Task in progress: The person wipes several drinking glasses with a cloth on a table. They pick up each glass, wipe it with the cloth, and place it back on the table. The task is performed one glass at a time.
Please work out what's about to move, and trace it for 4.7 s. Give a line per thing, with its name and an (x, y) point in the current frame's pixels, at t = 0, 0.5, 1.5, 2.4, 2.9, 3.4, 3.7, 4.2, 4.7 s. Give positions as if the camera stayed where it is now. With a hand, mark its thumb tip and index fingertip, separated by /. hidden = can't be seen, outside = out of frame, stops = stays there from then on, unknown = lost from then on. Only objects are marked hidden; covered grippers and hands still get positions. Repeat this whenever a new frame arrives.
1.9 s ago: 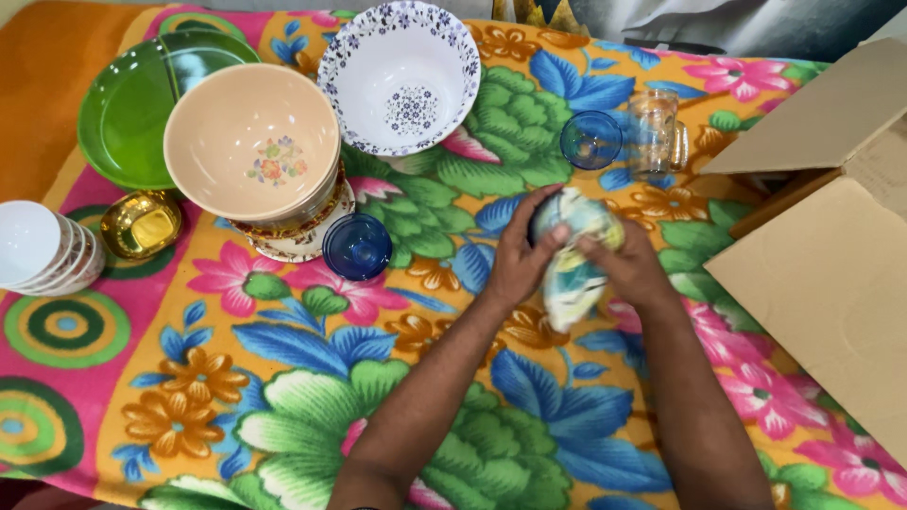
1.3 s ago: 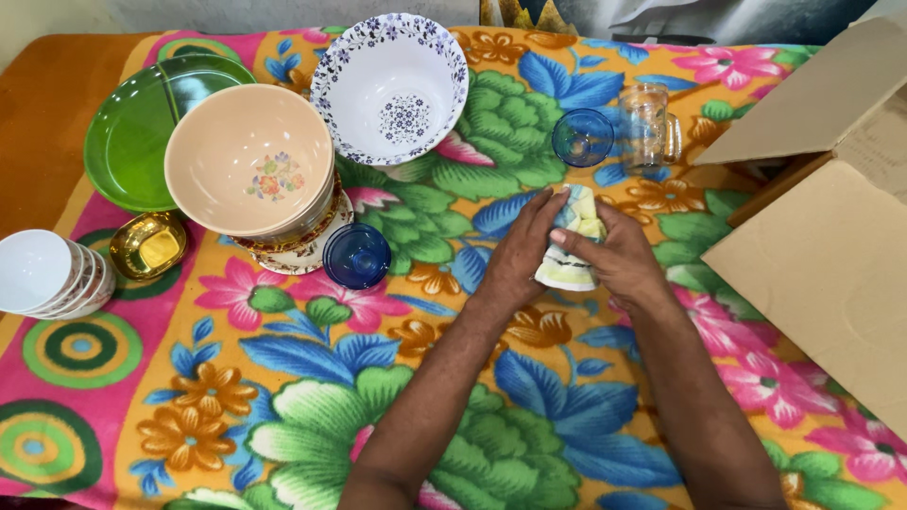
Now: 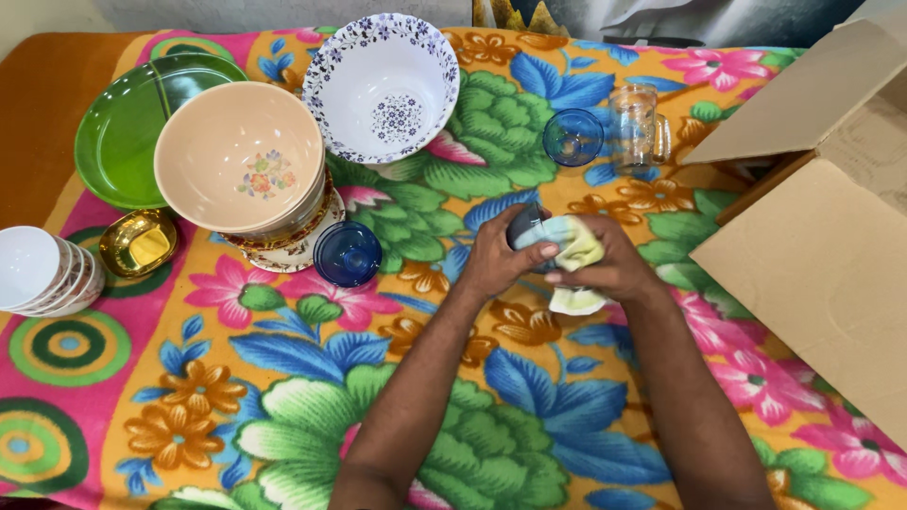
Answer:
yellow, white and teal cloth: (574, 255) (584, 213) (594, 250) (578, 249) (580, 274) (547, 253) (570, 272) (565, 269) (562, 267)
small blue glass cup: (529, 231) (530, 209) (572, 202) (555, 191) (546, 206) (538, 220) (569, 223) (566, 219) (570, 207)
left hand: (557, 250)/(540, 212) (516, 196)/(507, 189) (561, 237)/(563, 237) (556, 221)/(562, 216) (549, 258)/(561, 251) (540, 215)/(546, 207) (564, 234)/(567, 226) (567, 237)/(572, 229) (568, 233)/(574, 218)
right hand: (557, 275)/(549, 240) (580, 228)/(591, 186) (593, 206)/(578, 169) (585, 203)/(569, 167) (575, 232)/(549, 203) (562, 214)/(554, 193) (578, 196)/(569, 181) (576, 204)/(560, 168) (610, 184)/(571, 161)

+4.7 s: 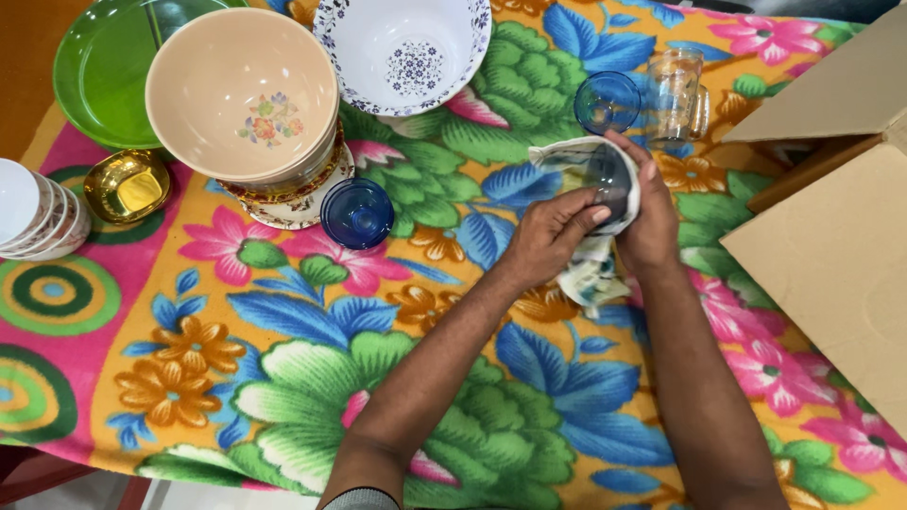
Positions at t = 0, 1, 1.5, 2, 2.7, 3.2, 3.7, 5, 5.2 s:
yellow, white and teal cloth: (590, 248) (595, 256) (592, 271) (579, 265) (592, 264) (611, 261) (605, 267) stops
small blue glass cup: (605, 184) (605, 181) (578, 214) (573, 206) (587, 192) (593, 192) (601, 199) (587, 197) (576, 179)
left hand: (599, 212)/(606, 196) (579, 202)/(600, 190) (554, 176)/(575, 178) (544, 165)/(561, 176) (597, 194)/(605, 189) (604, 228)/(600, 158) (607, 252)/(607, 166) (600, 244)/(592, 158) (592, 233)/(578, 147)
right hand: (655, 162)/(611, 133) (663, 167)/(625, 151) (627, 171)/(604, 174) (605, 174)/(592, 166) (669, 176)/(643, 184) (653, 169)/(631, 145) (641, 166)/(630, 166) (603, 198)/(593, 187) (599, 200)/(585, 206)

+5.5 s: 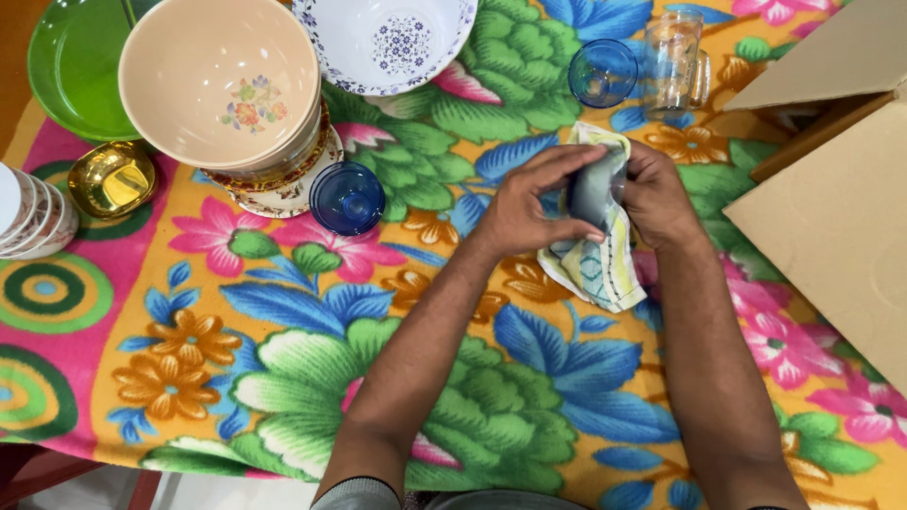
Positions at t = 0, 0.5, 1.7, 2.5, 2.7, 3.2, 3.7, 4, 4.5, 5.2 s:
yellow, white and teal cloth: (598, 249) (610, 232) (572, 221) (613, 229) (625, 227) (569, 212) (610, 227) (591, 221) (593, 216) (597, 213)
small blue glass cup: (592, 190) (599, 165) (548, 168) (568, 211) (576, 198) (557, 143) (620, 181) (593, 140) hidden hidden
left hand: (596, 240)/(600, 151) (608, 212)/(594, 140) (541, 175)/(537, 153) (582, 212)/(584, 223) (561, 181)/(576, 180) (548, 150)/(558, 144) (607, 218)/(624, 195) (585, 180)/(591, 153) (590, 218)/(608, 202) (596, 207)/(612, 190)
right hand: (595, 180)/(588, 157) (627, 146)/(632, 119) (582, 158)/(580, 151) (618, 163)/(591, 166) (634, 155)/(615, 160) (586, 157)/(605, 122) (653, 128)/(604, 149) (601, 164)/(594, 150) (620, 150)/(613, 133) (632, 150)/(604, 128)

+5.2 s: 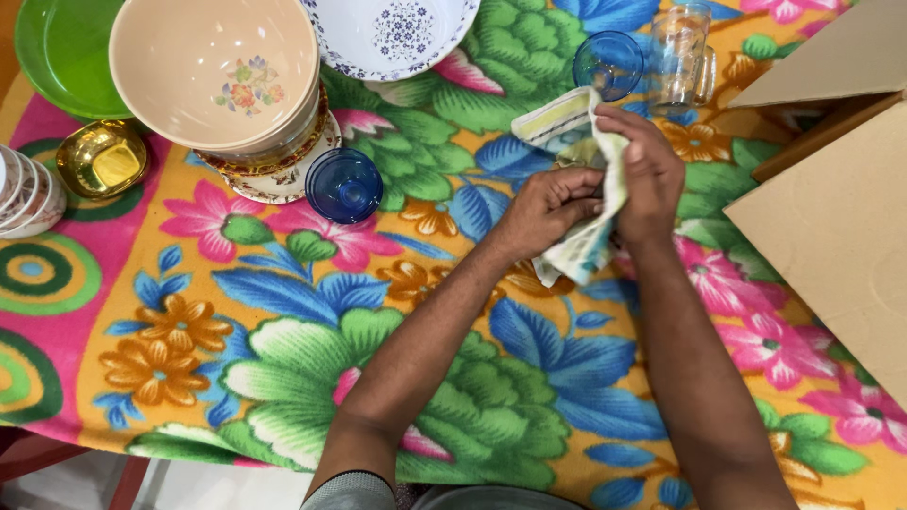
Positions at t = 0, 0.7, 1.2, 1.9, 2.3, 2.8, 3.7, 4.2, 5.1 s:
yellow, white and teal cloth: (595, 205) (587, 192) (548, 181) (581, 204) (606, 215) (618, 193) (598, 207) (594, 205) (579, 196)
small blue glass cup: hidden hidden hidden (562, 135) (597, 149) (572, 151) (611, 72) stops
left hand: (595, 200)/(611, 183) (586, 197)/(595, 191) (557, 163)/(564, 138) (564, 180)/(591, 144) (606, 193)/(606, 170) (593, 195)/(558, 151) (630, 114)/(590, 86) (623, 115)/(586, 64) (388, 186)/(361, 149)
right hand: (632, 141)/(605, 119) (612, 139)/(608, 111) (546, 168)/(571, 106) (593, 145)/(585, 147) (613, 134)/(624, 136) (632, 125)/(622, 133) (613, 162)/(617, 141) (610, 159)/(615, 135) (589, 175)/(593, 145)

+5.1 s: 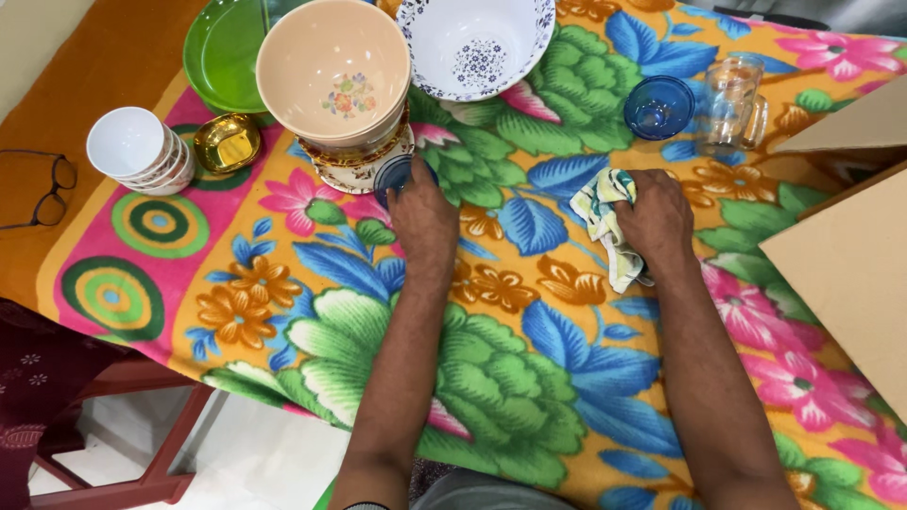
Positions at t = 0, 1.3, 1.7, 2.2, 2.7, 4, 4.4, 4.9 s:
yellow, white and teal cloth: (609, 220) (650, 199) (580, 189) (625, 196) (589, 197) (584, 220) (638, 196) (618, 152)
small blue glass cup: (398, 178) (586, 166) (577, 179) (597, 163) hidden hidden (594, 170) (569, 164)
left hand: (436, 189)/(418, 155) (577, 163)/(569, 130) (584, 175)/(592, 142) (604, 211)/(622, 185) (599, 172)/(618, 170) (582, 161)/(602, 172) (620, 191)/(579, 141) (586, 161)/(583, 139)
right hand: (620, 200)/(627, 174) (699, 149)/(693, 140) (606, 183)/(597, 148) (666, 163)/(649, 151) (574, 216)/(607, 179) (609, 177)/(604, 166) (644, 168)/(639, 161) (608, 179)/(604, 161)

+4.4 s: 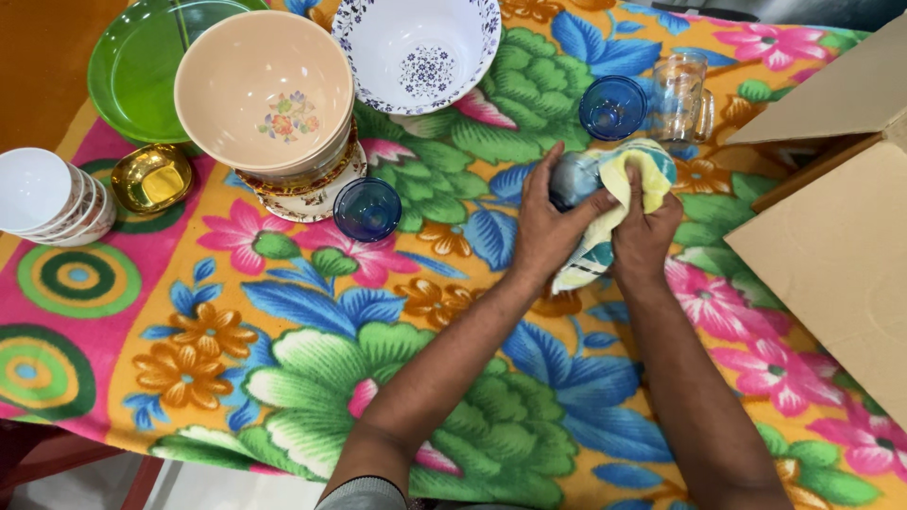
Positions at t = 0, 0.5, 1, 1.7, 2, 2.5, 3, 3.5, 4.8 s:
yellow, white and teal cloth: (621, 201) (598, 159) (602, 193) (614, 176) (606, 176) (634, 187) (583, 196) (567, 186) (563, 175)
small blue glass cup: (577, 180) (552, 175) (523, 176) (518, 166) (571, 184) (549, 172) (537, 190) (516, 157) hidden
left hand: (604, 198)/(556, 150) (571, 171)/(560, 148) (497, 134)/(535, 154) (540, 168)/(517, 141) (593, 212)/(579, 142) (581, 188)/(558, 130) (543, 158)/(549, 157) (525, 155)/(506, 153) (569, 185)/(571, 155)
right hand: (624, 173)/(617, 166) (592, 187)/(584, 169) (605, 210)/(609, 193) (627, 168)/(617, 149) (589, 183)/(573, 174) (664, 148)/(651, 143) (571, 220)/(570, 199) (558, 229)/(545, 183) (573, 208)/(583, 168)

